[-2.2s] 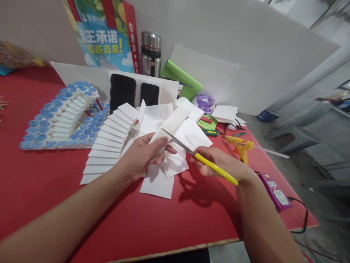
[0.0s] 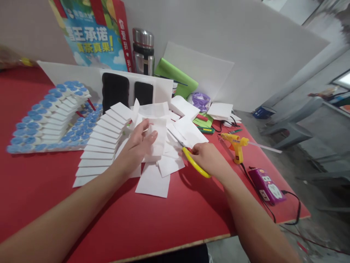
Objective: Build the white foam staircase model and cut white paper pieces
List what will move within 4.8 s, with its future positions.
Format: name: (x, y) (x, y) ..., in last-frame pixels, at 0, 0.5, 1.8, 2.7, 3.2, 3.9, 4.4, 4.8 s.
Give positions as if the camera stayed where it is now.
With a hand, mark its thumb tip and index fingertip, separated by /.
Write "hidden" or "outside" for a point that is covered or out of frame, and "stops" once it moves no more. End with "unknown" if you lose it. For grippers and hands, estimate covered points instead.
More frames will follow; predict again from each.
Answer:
scissors with yellow and red handles: (187, 152) (179, 174) stops
white paper sheet: (156, 139) (164, 141) hidden hidden hidden hidden hidden hidden
white paper sheet: (189, 132) (187, 135) (171, 132) (169, 144) (174, 145) (178, 154) (182, 157) (174, 149)
left hand: (156, 131)/(155, 121) (162, 146)/(167, 134) (163, 137)/(161, 130) (160, 140)/(160, 134) (159, 141)/(161, 133) (159, 146)/(157, 149) (155, 143)/(157, 152) (165, 150)/(163, 131)
right hand: (179, 154)/(195, 161) (195, 152)/(187, 144) (198, 128)/(192, 124) (186, 140)/(183, 141) (192, 139)/(190, 135) (198, 139)/(198, 142) (206, 135)/(198, 142) (192, 142)/(190, 131)

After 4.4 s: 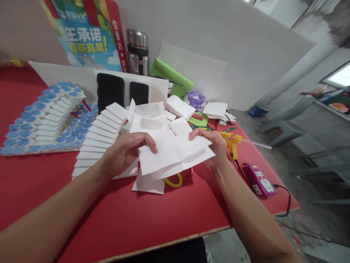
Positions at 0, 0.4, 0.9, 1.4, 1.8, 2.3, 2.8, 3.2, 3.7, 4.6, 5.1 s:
white paper sheet: (175, 153) (169, 147) (166, 141) (164, 140) (163, 141) (161, 145) (162, 144) (163, 146) (164, 150) (167, 143) (170, 148)
left hand: (151, 142)/(153, 150) (161, 148)/(159, 130) (158, 137)/(158, 133) (155, 138)/(152, 139) (155, 138)/(152, 135) (154, 137)/(154, 132) (156, 139)/(155, 133) (157, 142)/(156, 139) (157, 147)/(152, 150) (157, 141)/(156, 140) (153, 146)/(154, 146)
right hand: (200, 133)/(192, 140) (187, 140)/(185, 130) (183, 136)/(179, 132) (177, 147)/(177, 133) (185, 135)/(182, 128) (186, 135)/(183, 139) (185, 133)/(180, 133) (179, 140)/(179, 140) (183, 141)/(181, 140) (182, 141)/(177, 141) (191, 143)/(190, 143)

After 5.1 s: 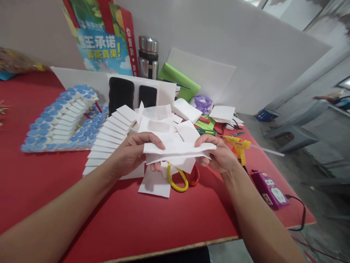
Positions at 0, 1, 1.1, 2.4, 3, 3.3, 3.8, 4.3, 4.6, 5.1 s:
scissors with yellow and red handles: (180, 173) (180, 173) (180, 173) (186, 170) (204, 146) (198, 159) (195, 162) (192, 163) stops
white paper sheet: (178, 151) (178, 154) (174, 157) (158, 143) (153, 133) (158, 139) (162, 142) (166, 145) stops
left hand: (162, 148)/(163, 148) (171, 165)/(175, 153) (173, 166)/(175, 165) (163, 143)/(162, 147) (160, 136)/(161, 144) (164, 140)/(168, 148) (167, 143)/(169, 148) (172, 147)/(171, 153) (174, 147)/(171, 152) (172, 147)/(173, 155)
right hand: (199, 147)/(198, 146) (195, 144)/(196, 134) (192, 146)/(193, 135) (198, 182)/(196, 168) (206, 152)/(195, 152) (194, 173)/(192, 163) (191, 179)/(187, 164) (185, 181)/(184, 166) (182, 180)/(186, 167) (182, 181)/(187, 169)

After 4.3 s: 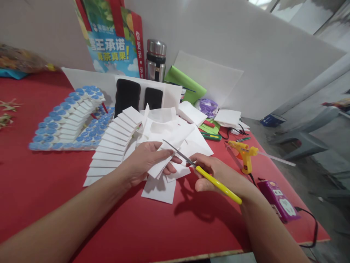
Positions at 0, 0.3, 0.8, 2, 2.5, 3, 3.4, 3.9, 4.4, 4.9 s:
scissors with yellow and red handles: (200, 169) (199, 169) (200, 169) (188, 170) (190, 175) stops
white paper sheet: (196, 144) (196, 144) (196, 144) (196, 144) (197, 139) (204, 145) (202, 145) (205, 148) (180, 153) (186, 148)
left hand: (178, 151)/(176, 157) (179, 151)/(176, 156) (178, 151)/(178, 159) (168, 147)/(168, 127) (168, 150)/(173, 139) (170, 151)/(175, 144) (171, 152)/(175, 145) (175, 149)/(183, 141) (164, 139)/(172, 138) (169, 142)/(170, 140)
right hand: (191, 188)/(189, 171) (188, 187)/(190, 172) (188, 187)/(192, 174) (189, 173)/(192, 171) (202, 145)/(205, 141) (205, 140)/(209, 135) (201, 147)/(200, 150) (193, 146)/(188, 147) unknown

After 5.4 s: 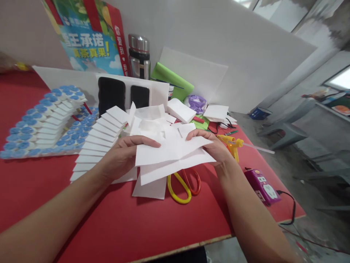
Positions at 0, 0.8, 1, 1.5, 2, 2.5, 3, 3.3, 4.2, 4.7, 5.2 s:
scissors with yellow and red handles: (180, 180) (180, 180) (180, 180) (180, 180) (180, 180) (180, 180) (180, 180) (180, 180) (172, 173) (196, 174) (196, 169)
white paper sheet: (174, 155) (169, 152) (168, 147) (168, 143) (176, 152) (170, 168) (166, 166) (164, 164) (157, 134) (154, 129) (156, 127)
left hand: (154, 147)/(156, 145) (159, 153)/(156, 144) (160, 149)/(157, 136) (158, 144)/(161, 139) (158, 155)/(162, 157) (165, 150)/(169, 173) (170, 165)/(168, 183) (171, 164)/(166, 182) (159, 149)/(158, 150) (154, 138)/(152, 146) (155, 139)/(154, 146)
right hand: (190, 143)/(189, 139) (185, 144)/(187, 137) (185, 142)/(184, 134) (185, 148)/(181, 137) (196, 146)/(195, 144) (192, 157)/(191, 161) (190, 140)/(186, 138) (175, 151)/(178, 143) (187, 186)/(181, 175) (200, 193)/(192, 169) (190, 187)/(187, 172)

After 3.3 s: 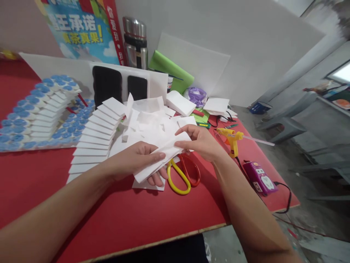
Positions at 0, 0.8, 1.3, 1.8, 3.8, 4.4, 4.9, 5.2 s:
scissors with yellow and red handles: (180, 170) (171, 166) (195, 166) (195, 161) (183, 168) (181, 155) (167, 151) (167, 155)
white paper sheet: (163, 156) (156, 126) (153, 121) (155, 119) hidden (153, 131) stops
left hand: (170, 156)/(166, 174) (158, 141)/(157, 142) (152, 131)/(150, 138) (154, 131)/(152, 138) unknown
right hand: (174, 143)/(177, 136) (186, 177)/(181, 168) (200, 184)/(191, 161) (190, 178)/(187, 164) (175, 167)/(184, 163) (182, 153)/(187, 153) (172, 153)/(173, 150) (168, 149)/(175, 146)

